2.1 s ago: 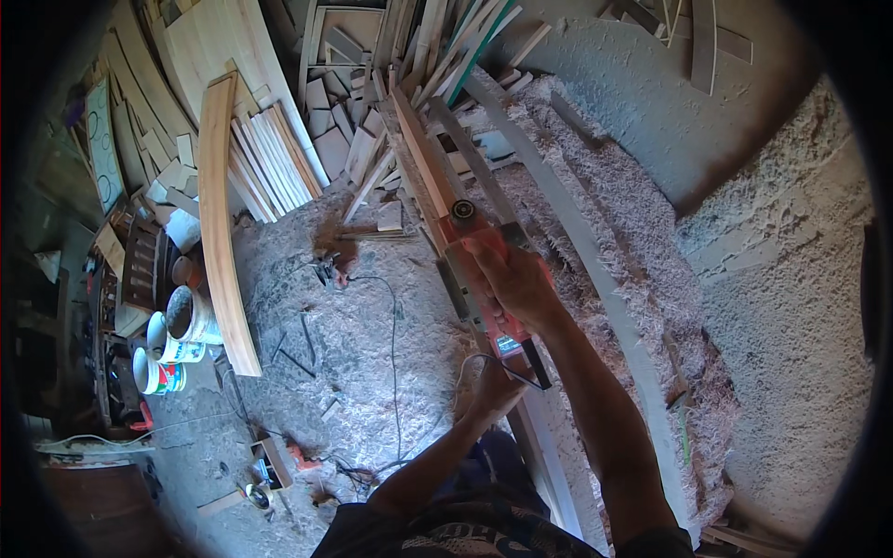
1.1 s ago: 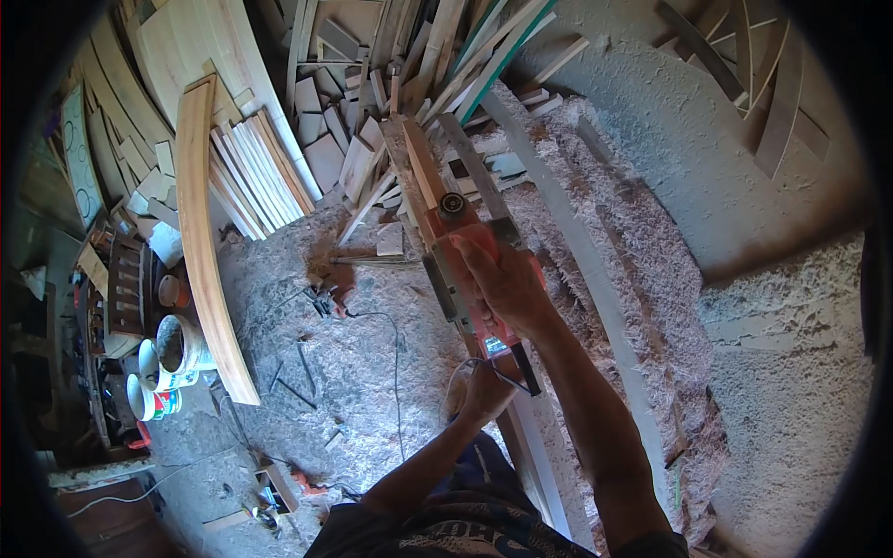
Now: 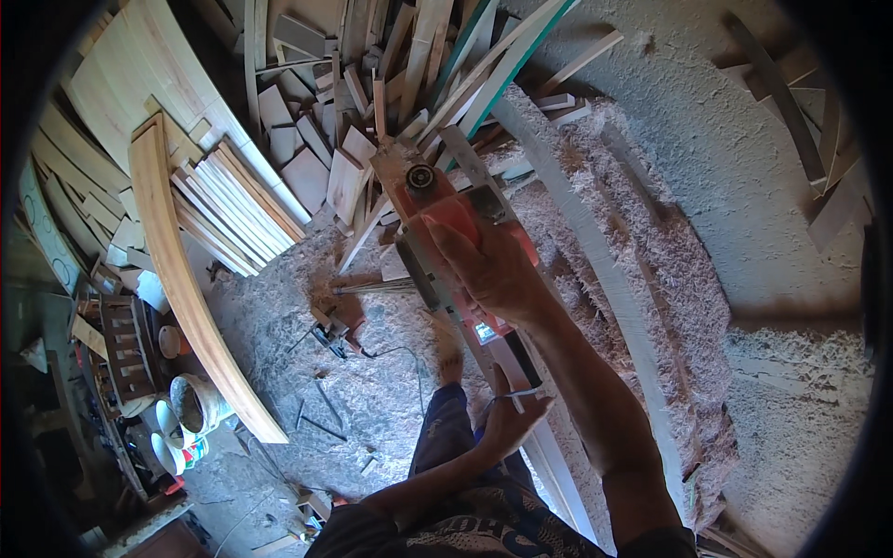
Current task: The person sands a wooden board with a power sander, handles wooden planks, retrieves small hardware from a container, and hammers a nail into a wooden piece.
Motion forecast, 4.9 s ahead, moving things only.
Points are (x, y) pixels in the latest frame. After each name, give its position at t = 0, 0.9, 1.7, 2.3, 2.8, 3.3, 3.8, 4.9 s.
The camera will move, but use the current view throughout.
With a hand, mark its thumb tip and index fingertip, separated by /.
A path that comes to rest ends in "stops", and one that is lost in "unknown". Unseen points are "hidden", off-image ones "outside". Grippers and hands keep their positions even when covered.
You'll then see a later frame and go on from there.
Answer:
red electric planer: (455, 251) (404, 196) (452, 524) outside outside outside (403, 557) outside
left hand: (546, 402)/(523, 367) (535, 405)/(500, 362) (474, 537)/(473, 529) outside outside outside outside outside
right hand: (435, 235)/(438, 225) (378, 178)/(399, 138) (435, 516)/(434, 505) outside outside outside (404, 557)/(400, 553) outside

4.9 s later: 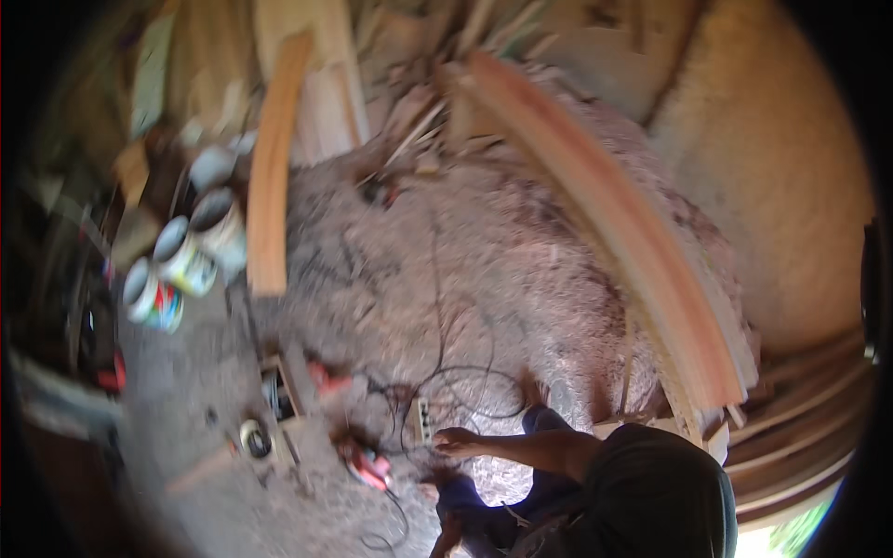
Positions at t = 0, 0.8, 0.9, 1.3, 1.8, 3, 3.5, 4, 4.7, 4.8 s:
long reddish wooden board: (628, 223) (628, 223) (628, 223) (628, 223) (628, 223) (628, 223) (628, 223) (628, 223) (622, 201) (619, 212)
long thin pale wooden strip: hidden (680, 339) (680, 339) (680, 339) (656, 332) (719, 193) (724, 188) (698, 171) (674, 186) (683, 204)
left hand: (459, 519)/(456, 510) (509, 378)/(504, 368) (527, 356)/(522, 347) (536, 325)/(525, 319) (542, 310)/(526, 303) (707, 204)/(699, 200) (709, 177)/(701, 179) (691, 170)/(673, 166) (639, 183)/(627, 183) (639, 208)/(619, 204)
right hand: (435, 451)/(431, 440) (673, 331)/(674, 322) (669, 336)/(672, 325) (662, 358)/(667, 342) (677, 383)/(680, 371) (758, 337)/(754, 327) (759, 341)/(763, 327) (745, 349)/(753, 317) (725, 332)/(728, 310) (729, 339)/(730, 321)

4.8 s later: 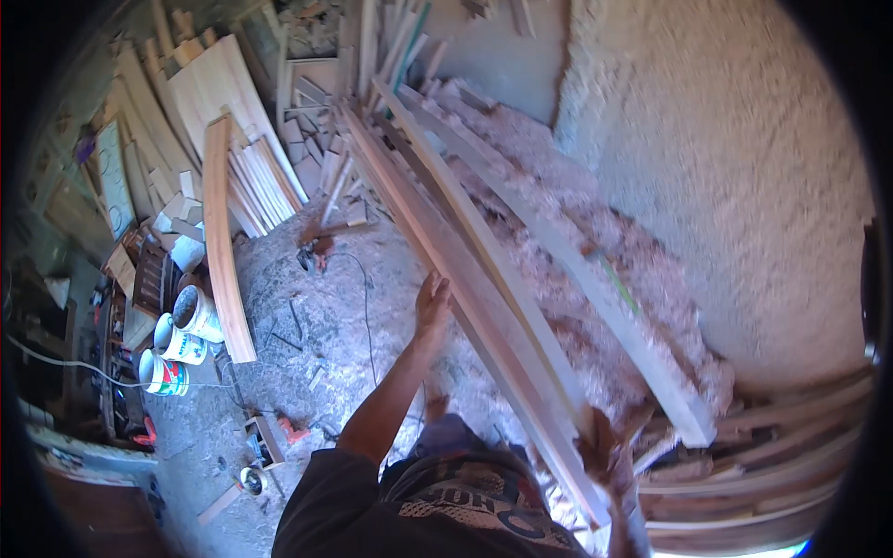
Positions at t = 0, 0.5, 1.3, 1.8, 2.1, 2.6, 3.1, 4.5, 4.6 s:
long reddish wooden board: (444, 279) (501, 356) (523, 406) outside outside (620, 485) (544, 391) (667, 547) (667, 547)
long thin pale wooden strip: (495, 265) (594, 375) (648, 392) (647, 407) (644, 420) (654, 418) (643, 446) (661, 481) (659, 473)
left hand: (449, 280)/(439, 272) (545, 421)/(518, 398) (598, 501)/(566, 480) (671, 535)/(661, 538) (675, 538)/(668, 533) (627, 508)/(592, 496) (598, 481)/(572, 471) (655, 505)/(678, 499) (659, 500)/(677, 492)
right hand: (580, 442)/(595, 412) (630, 512)/(645, 487) (640, 546)/(657, 525) (648, 551)/(663, 527) (646, 552)/(662, 527) (657, 545)/(672, 521) (654, 533)/(659, 510) (661, 426)/(633, 426) (647, 419)/(625, 411)

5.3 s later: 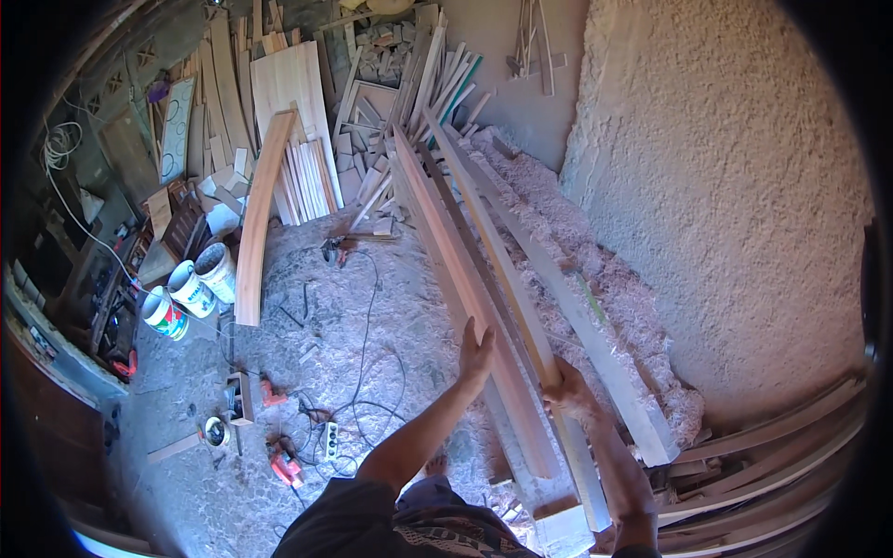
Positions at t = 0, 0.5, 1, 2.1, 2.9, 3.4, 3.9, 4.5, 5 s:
long reddish wooden board: (472, 300) (463, 278) (456, 259) (437, 238) (435, 236) (434, 249) (433, 264) stops
long thin pale wooden strip: (512, 286) (487, 270) (487, 272) (470, 256) (470, 256) (475, 258) (481, 276) hidden hidden
right hand: (548, 394)/(542, 365) (525, 362)/(521, 336) (521, 371)/(527, 345) (499, 348)/(518, 339) (496, 343)/(514, 323) (501, 352)/(520, 339) (495, 349)/(518, 316) (487, 294)/(491, 261) (377, 387)/(367, 373)

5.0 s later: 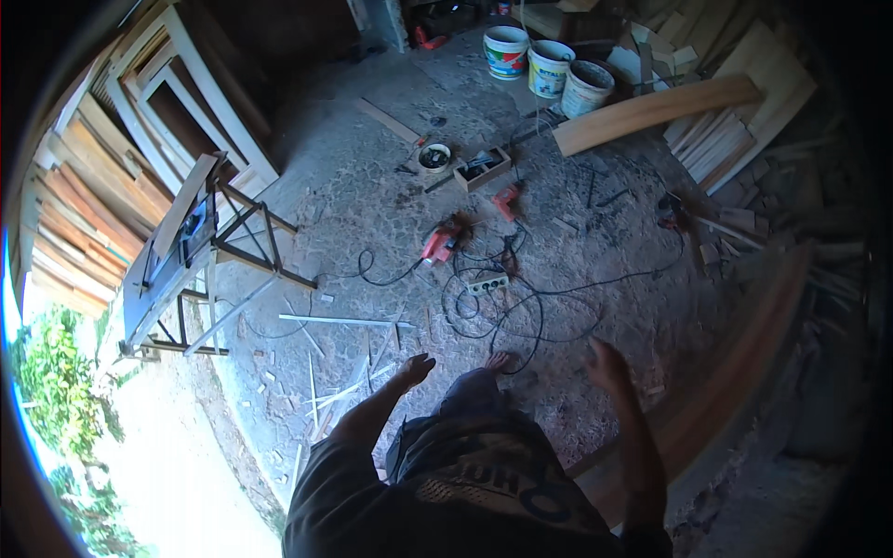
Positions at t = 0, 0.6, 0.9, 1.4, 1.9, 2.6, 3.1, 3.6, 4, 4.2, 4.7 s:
left hand: (433, 362)/(427, 360) (361, 393)/(366, 402) (320, 345)/(325, 351) (314, 282)/(317, 291) (297, 154)/(298, 162) (349, 68)/(349, 73) (384, 36)/(383, 37) (408, 13)/(407, 21) (438, 11)/(439, 17) (447, 6)/(449, 13) outside
right hand: (580, 362)/(590, 343) (529, 385)/(527, 377) (484, 348)/(486, 344) (440, 267)/(444, 268) (361, 92)/(365, 96) (441, 94)/(438, 96) (451, 10)/(451, 12) outside/(439, 2) outside outside outside

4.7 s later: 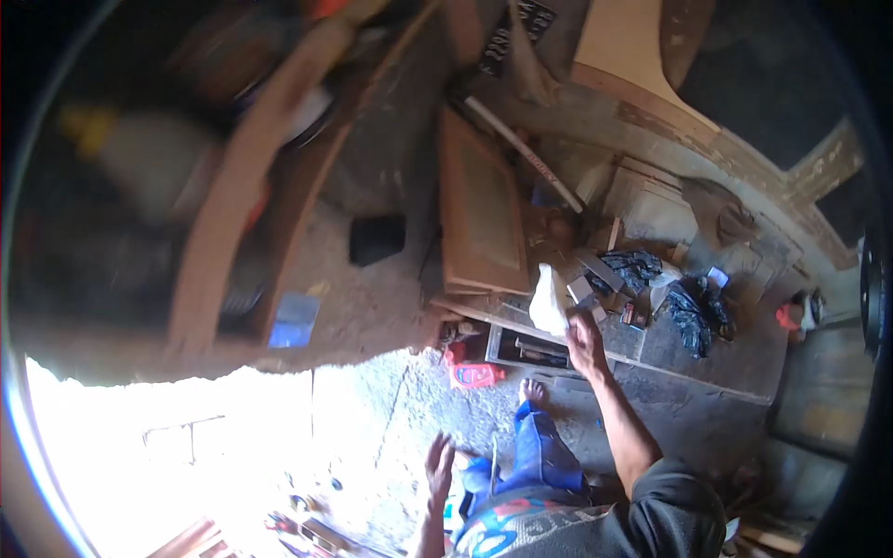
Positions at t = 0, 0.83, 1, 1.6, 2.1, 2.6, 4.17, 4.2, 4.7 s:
small white plastic bag: (548, 301) outside outside (215, 535) (184, 526) (184, 528) outside outside outside
left hand: (447, 448)/(440, 434) (322, 541)/(301, 548) (303, 542)/(298, 542) (222, 530)/(224, 519) (190, 514)/(190, 513) (189, 519)/(194, 522) outside outside outside
right hand: (567, 327)/(568, 323) outside/(299, 544) outside/(293, 546) (235, 528)/(240, 530) (198, 512)/(207, 514) (170, 510)/(176, 509) outside outside outside

